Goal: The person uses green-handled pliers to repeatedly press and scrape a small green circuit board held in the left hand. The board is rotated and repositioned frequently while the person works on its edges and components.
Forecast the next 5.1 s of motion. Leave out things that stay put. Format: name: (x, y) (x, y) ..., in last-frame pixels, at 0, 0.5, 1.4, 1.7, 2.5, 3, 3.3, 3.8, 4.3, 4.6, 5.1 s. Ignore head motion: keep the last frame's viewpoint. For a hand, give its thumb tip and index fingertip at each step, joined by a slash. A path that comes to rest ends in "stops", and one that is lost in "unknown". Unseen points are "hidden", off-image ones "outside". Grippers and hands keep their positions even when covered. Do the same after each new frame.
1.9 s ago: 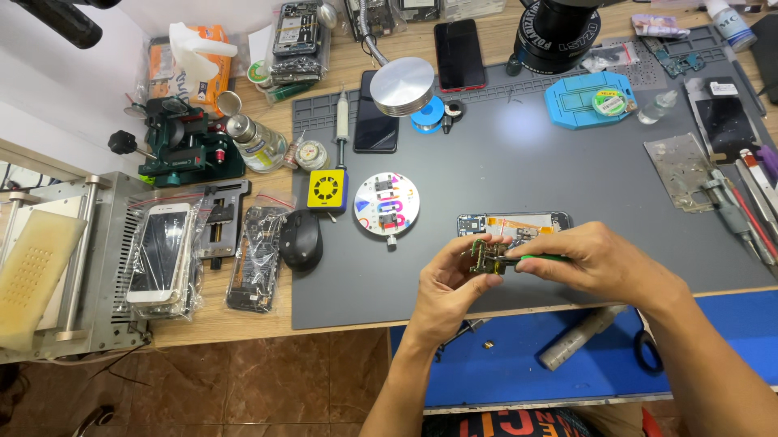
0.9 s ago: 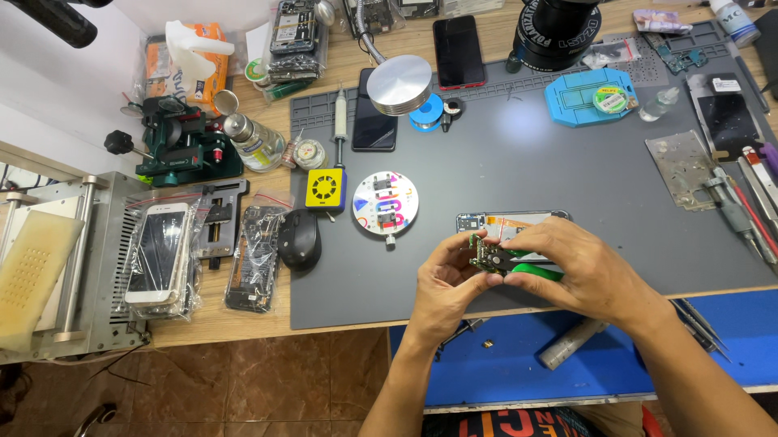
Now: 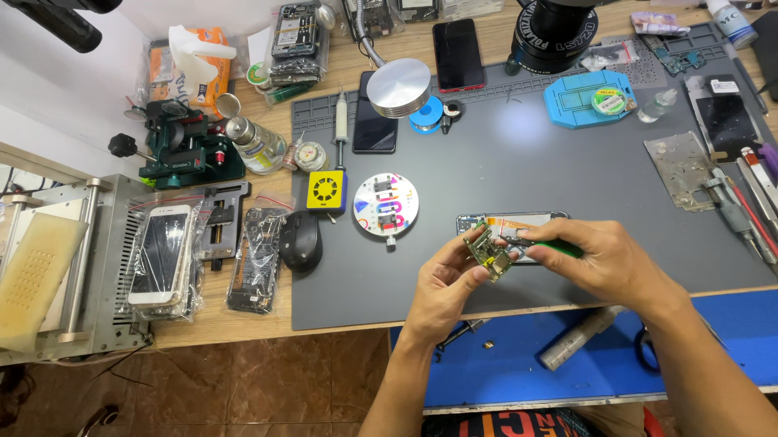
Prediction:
small green circuit board: (489, 251) (471, 237) (463, 233) (463, 233) (440, 215) (453, 228) (462, 238) (476, 262) (485, 277) (483, 273) (488, 279)
green-handled pliers: (547, 246) (562, 224) (556, 227) (554, 229) (529, 205) (528, 229) (517, 242) (539, 272) (545, 279) stops
left hand: (486, 268)/(483, 229) (463, 250)/(471, 220) (455, 245)/(454, 212) (461, 245)/(451, 212) (439, 230)/(425, 204) (459, 245)/(440, 225) (470, 263)/(445, 230) (487, 294)/(465, 230) (500, 311)/(480, 243) (499, 304)/(475, 236) (504, 309)/(483, 240)
right hand: (535, 256)/(524, 237) (546, 231)/(558, 210) (541, 233)/(552, 212) (539, 235)/(551, 213) (515, 209)/(523, 189) (508, 237)/(512, 209) (504, 249)/(505, 225) (527, 288)/(518, 261) (530, 292)/(516, 270) (532, 288)/(536, 262) (532, 299)/(517, 265)

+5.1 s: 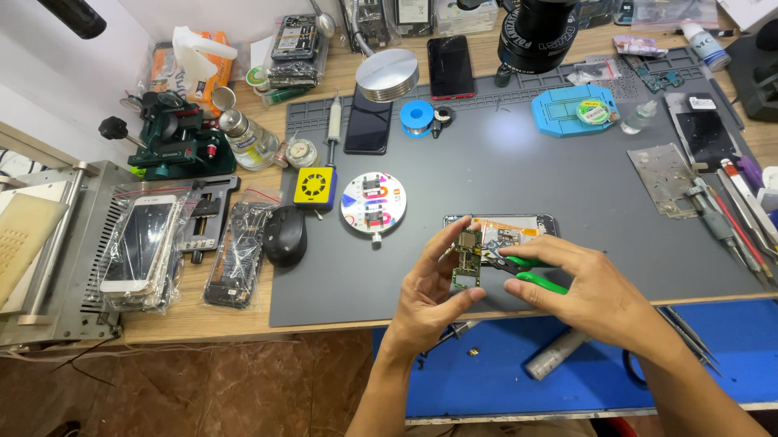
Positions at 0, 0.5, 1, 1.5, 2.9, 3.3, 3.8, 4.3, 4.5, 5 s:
small green circuit board: (467, 260) (472, 261) (472, 259) (445, 246) (455, 249) (456, 250) (456, 250) (454, 252) (455, 253) (461, 253)
green-handled pliers: (523, 269) (527, 266) (524, 266) (516, 261) (505, 268) stops
left hand: (481, 290)/(463, 222) (485, 292)/(469, 225) (485, 290)/(463, 223) (439, 258)/(448, 218) (467, 277)/(448, 219) (462, 276)/(450, 221) (474, 278)/(451, 220) (468, 277)/(454, 221) (468, 278)/(456, 221) (473, 281)/(461, 222)
right hand: (511, 285)/(497, 254) (513, 283)/(500, 253) (507, 282)/(501, 259) (505, 278)/(503, 239) (490, 281)/(492, 256) (496, 281)/(492, 263) (498, 282)/(490, 268) (510, 286)/(497, 258) (506, 284)/(496, 250) (508, 288)/(498, 259)

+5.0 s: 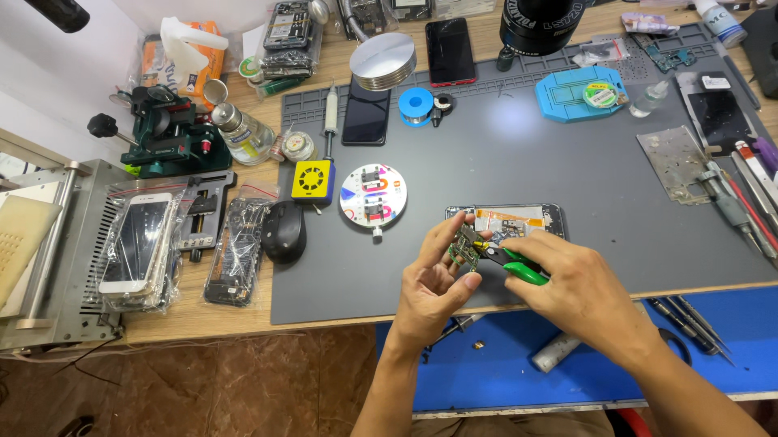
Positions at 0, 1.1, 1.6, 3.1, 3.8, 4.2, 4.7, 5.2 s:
left hand: (477, 275)/(463, 215) (467, 277)/(470, 223) (456, 271)/(468, 219) (464, 275)/(469, 215) (474, 273)/(469, 213) (462, 269)/(479, 227) (441, 252)/(475, 222) (451, 263)/(473, 217)
right hand: (514, 280)/(503, 251) (525, 276)/(502, 264) (513, 274)/(503, 242) (509, 271)/(496, 236) (509, 267)/(495, 229) (525, 272)/(499, 241) (518, 268)/(499, 224) (500, 263)/(495, 232)

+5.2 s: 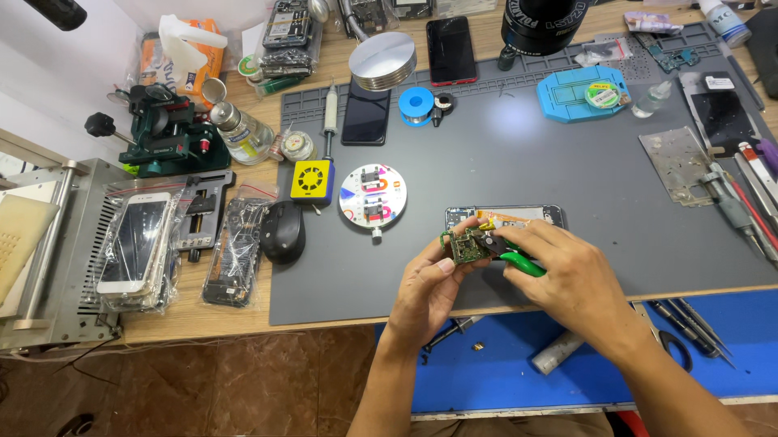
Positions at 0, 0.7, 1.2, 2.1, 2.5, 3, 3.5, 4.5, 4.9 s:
green-handled pliers: (512, 254) (522, 260) (517, 253) (516, 255) (517, 255) (518, 254) (537, 245) (513, 254) (511, 252)
left hand: (451, 265)/(473, 219) (438, 255)/(479, 224) (439, 252)/(475, 226) (434, 243)/(469, 220) (439, 242)/(471, 223) (446, 246)/(473, 222) (459, 251)/(469, 220) (462, 254)/(469, 219) (464, 256)/(470, 218)
right hand: (500, 265)/(495, 234) (525, 273)/(495, 253) (501, 262)/(502, 233) (510, 260)/(496, 234) (508, 262)/(503, 229) (513, 257)/(503, 229) (537, 255)/(520, 218) (506, 263)/(490, 225) (506, 263)/(491, 226)

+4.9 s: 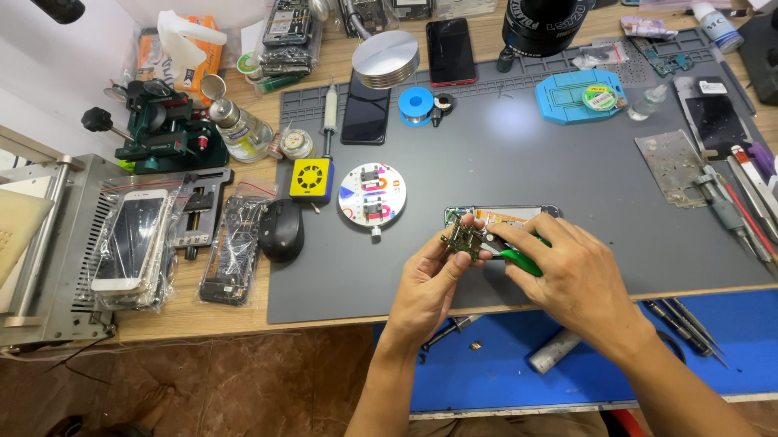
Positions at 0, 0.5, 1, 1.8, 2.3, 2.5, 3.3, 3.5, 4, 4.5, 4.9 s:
small green circuit board: (462, 238) (464, 237) (476, 239) (464, 240) (466, 241) (466, 241) (472, 245) (476, 246) (474, 247) stops
green-handled pliers: (511, 251) (511, 251) (523, 252) (515, 254) (511, 253) (512, 253) (519, 257) (527, 255) (540, 251) (513, 256) (518, 256)
left hand: (464, 254)/(470, 217) (473, 258)/(471, 221) (483, 258)/(489, 232) (466, 252)/(471, 219) (469, 254)/(474, 220) (471, 255)/(474, 219) (476, 255)/(479, 220) (477, 258)/(487, 228) (467, 253)/(483, 224) stops
right hand: (505, 262)/(491, 225) (512, 264)/(493, 225) (541, 271)/(505, 237) (504, 263)/(507, 230) (497, 255)/(506, 233) (501, 255)/(505, 233) (514, 271)/(503, 242) (529, 272)/(509, 246) (536, 269)/(516, 254) (500, 267)/(506, 230) (506, 266)/(502, 237)

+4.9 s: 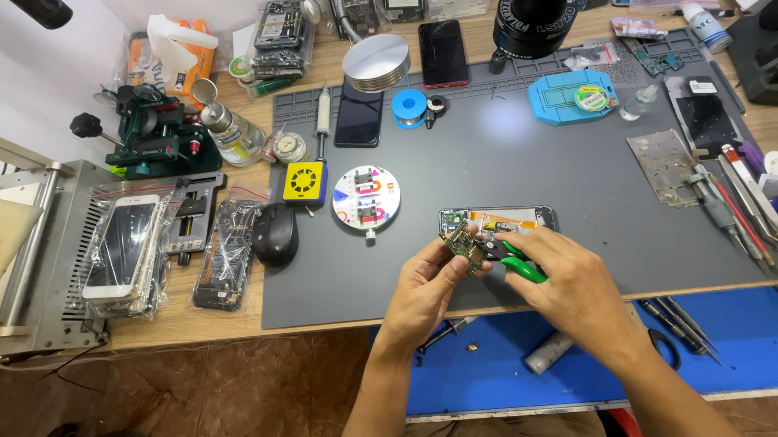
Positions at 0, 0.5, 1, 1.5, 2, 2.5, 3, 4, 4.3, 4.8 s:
left hand: (466, 255)/(474, 224) (451, 248)/(485, 241) (453, 249)/(485, 247) (453, 251)/(486, 250) (456, 251)/(485, 255) (456, 251)/(486, 249) (459, 254)/(487, 261) (457, 260)/(485, 249) (460, 262)/(483, 247) (448, 251)/(481, 238)
right hand: (502, 269)/(497, 239) (515, 276)/(498, 243) (507, 272)/(496, 238) (508, 274)/(496, 240) (516, 275)/(487, 245) (527, 275)/(496, 249) (534, 276)/(512, 290) (514, 278)/(491, 286) (525, 273)/(491, 255) (525, 261)/(498, 221)

